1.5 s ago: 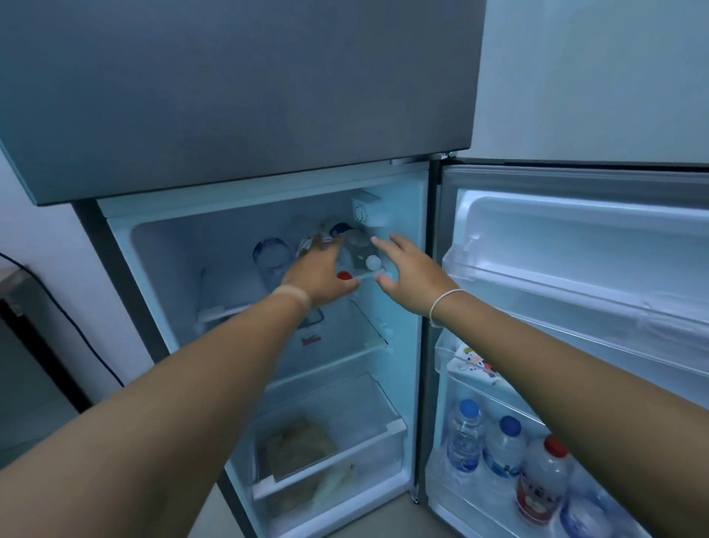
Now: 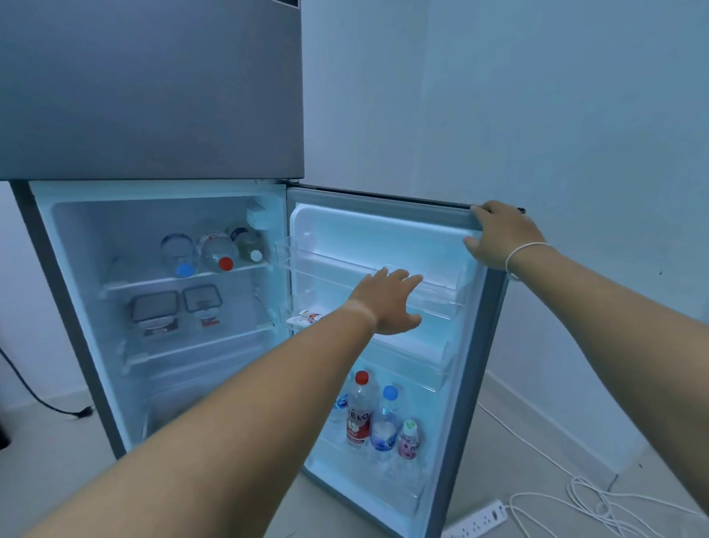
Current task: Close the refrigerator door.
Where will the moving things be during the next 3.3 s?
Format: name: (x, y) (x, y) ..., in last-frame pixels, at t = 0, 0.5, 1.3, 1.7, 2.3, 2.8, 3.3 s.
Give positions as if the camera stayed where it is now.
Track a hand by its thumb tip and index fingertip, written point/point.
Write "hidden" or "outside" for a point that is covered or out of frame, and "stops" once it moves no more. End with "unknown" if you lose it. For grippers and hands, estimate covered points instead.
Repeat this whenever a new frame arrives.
gray lower refrigerator door: (388, 353) (379, 377) (207, 386) (188, 354) (189, 335) (199, 318) (196, 320)
left hand: (420, 313)/(421, 271) (377, 305)/(367, 292) (47, 251)/(87, 253) outside (43, 245)/(19, 197) (51, 234)/(24, 192) (51, 240)/(24, 193)
right hand: (466, 234)/(475, 208) (456, 214)/(461, 222) (134, 213)/(130, 220) (159, 226)/(148, 213) (130, 220)/(134, 205) (129, 217)/(133, 202) (141, 233)/(134, 195)

